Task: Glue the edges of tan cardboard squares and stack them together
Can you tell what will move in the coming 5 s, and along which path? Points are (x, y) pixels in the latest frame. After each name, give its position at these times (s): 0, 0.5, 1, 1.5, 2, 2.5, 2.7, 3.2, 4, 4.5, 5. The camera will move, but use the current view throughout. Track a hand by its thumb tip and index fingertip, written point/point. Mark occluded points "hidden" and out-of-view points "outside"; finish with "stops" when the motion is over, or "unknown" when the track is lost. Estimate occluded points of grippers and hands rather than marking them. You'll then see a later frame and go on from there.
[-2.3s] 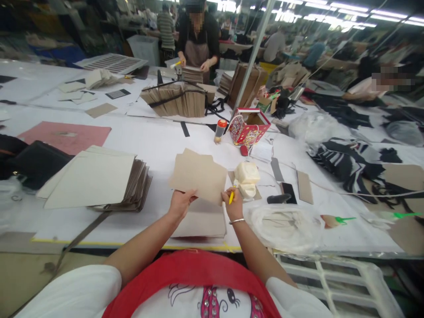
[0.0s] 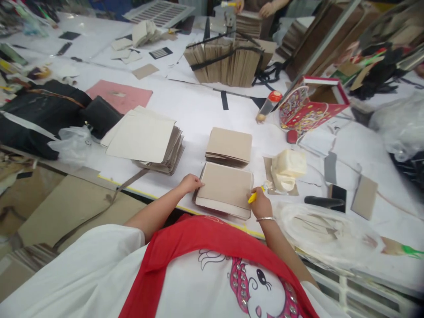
yellow-handled glue brush: (254, 196) (254, 196) (254, 195) (255, 195) (242, 169) (271, 179) (273, 179) (272, 187) (313, 226) (320, 234) (290, 210)
left hand: (204, 185)/(199, 188) (205, 185)/(199, 188) (206, 186)/(199, 188) (205, 186)/(198, 187) (223, 196)/(225, 188) (221, 197)/(224, 189) (222, 197)/(225, 188) (163, 162)/(156, 147) (227, 212)/(229, 206) (228, 212)/(230, 203) (257, 215)/(253, 210)
right hand: (249, 195)/(252, 193) (249, 195)/(253, 192) (251, 196)/(253, 193) (252, 194)/(259, 191) (240, 162)/(234, 166) (261, 175)/(258, 177) (270, 178)/(266, 179) (261, 179)/(259, 172) (316, 228)/(314, 223) (316, 232)/(317, 227) (279, 199)/(285, 199)

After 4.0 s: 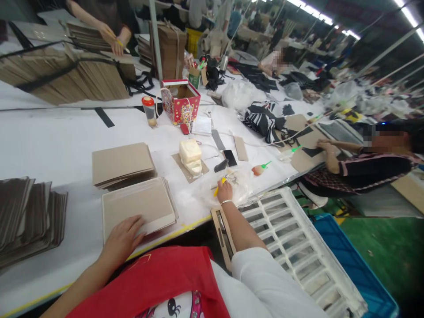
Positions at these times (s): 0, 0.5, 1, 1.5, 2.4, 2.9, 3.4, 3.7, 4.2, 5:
yellow-handled glue brush: (219, 186) (222, 190) (180, 193) (164, 179) (154, 182) (155, 181) (158, 180) (167, 177) (145, 191) (149, 193)
narrow off-white strip: hidden hidden (153, 212) (119, 196) (119, 187) (120, 188) (124, 187) (124, 187) (110, 191) (110, 191)
left hand: (143, 232)/(145, 222) (144, 231)/(144, 219) (157, 217)/(157, 213) (110, 207)/(110, 209) (103, 195)/(97, 193) (105, 195)/(98, 192) (106, 194)/(99, 192) (101, 195)/(90, 193) (100, 215)/(96, 201) outside/(9, 243)
right hand: (220, 187)/(219, 184) (220, 190)/(219, 186) (166, 189)/(175, 185) (150, 181)/(161, 174) (148, 183)/(151, 179) (151, 183)/(153, 177) (153, 182)/(155, 176) (161, 179)/(165, 171) (144, 194)/(139, 187) (138, 192)/(139, 186)

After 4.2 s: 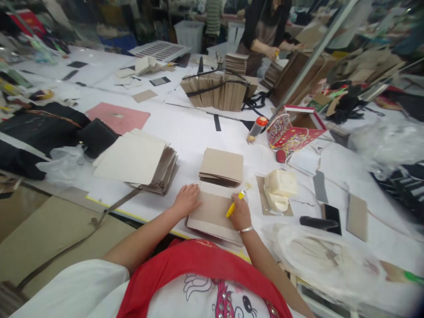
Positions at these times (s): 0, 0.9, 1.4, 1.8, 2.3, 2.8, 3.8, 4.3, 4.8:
yellow-handled glue brush: (235, 204) (252, 216) (278, 229) (273, 192) (217, 158) (246, 154) (264, 164) (251, 156) (205, 197)
large off-white board sheet: (131, 158) (171, 180) (221, 213) stops
left hand: (202, 203)/(204, 191) (174, 207)/(184, 202) (234, 250)/(237, 240) (231, 245)/(233, 216) (235, 189)/(230, 176) (234, 188)/(231, 177) (230, 179)/(230, 176) (231, 199)/(233, 188) (224, 229)/(227, 215)
right hand: (232, 206)/(231, 198) (243, 209)/(244, 204) (272, 222)/(273, 214) (270, 187)/(261, 186) (212, 156)/(213, 159) (241, 151)/(239, 153) (258, 163)/(254, 167) (249, 150)/(241, 155) (199, 200)/(201, 201)

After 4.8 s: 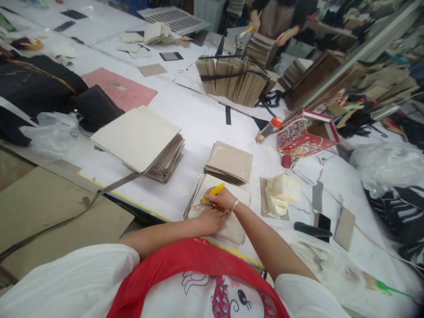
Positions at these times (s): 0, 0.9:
yellow-handled glue brush: (213, 193) (255, 226)
right hand: (207, 195)/(207, 196) (251, 222)/(249, 215)

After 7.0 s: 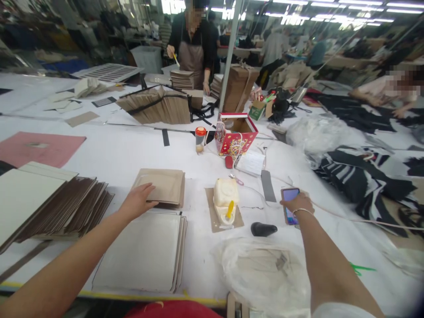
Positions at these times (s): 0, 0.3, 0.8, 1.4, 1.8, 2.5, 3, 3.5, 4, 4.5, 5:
tan cardboard square: (161, 186) (161, 186) (161, 186) (161, 186) (161, 186) (160, 183) (118, 151) (113, 204) (121, 236) (145, 242) (146, 240)
smartphone: hidden (237, 166) (205, 179) (205, 183) stops
left hand: (156, 201)/(154, 188) (157, 203)/(158, 188) (153, 200)/(157, 193) (152, 198)/(155, 194) (154, 201)/(158, 192) (152, 197)/(153, 197) (106, 173)/(107, 167) unknown

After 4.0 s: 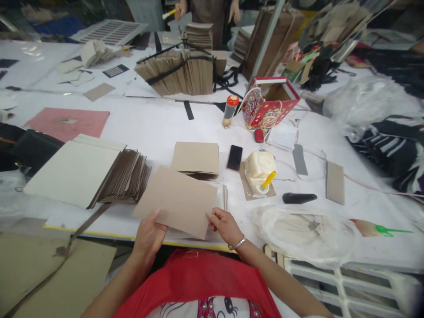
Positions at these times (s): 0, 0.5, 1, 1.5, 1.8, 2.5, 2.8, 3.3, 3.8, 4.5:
tan cardboard square: (178, 201) (195, 207) (195, 206) (194, 205) (195, 205) (195, 204) (196, 205) (192, 206) (197, 210) (197, 210)
left hand: (160, 208)/(162, 207) (161, 209)/(162, 213) (163, 206)/(162, 212) (167, 207)/(165, 213) (169, 208)/(165, 213) (164, 209)/(163, 211) (165, 209)/(163, 212) (172, 205)/(169, 198) (188, 216)/(190, 200) (201, 227)/(203, 208)
right hand: (208, 214)/(212, 223) (218, 209)/(223, 219) (215, 205)/(221, 215) (219, 206)/(223, 215) (220, 205)/(224, 214) (215, 206)/(220, 215) (216, 206)/(220, 215) (208, 203)/(215, 194) (224, 208)/(222, 200) (272, 184)/(274, 187)

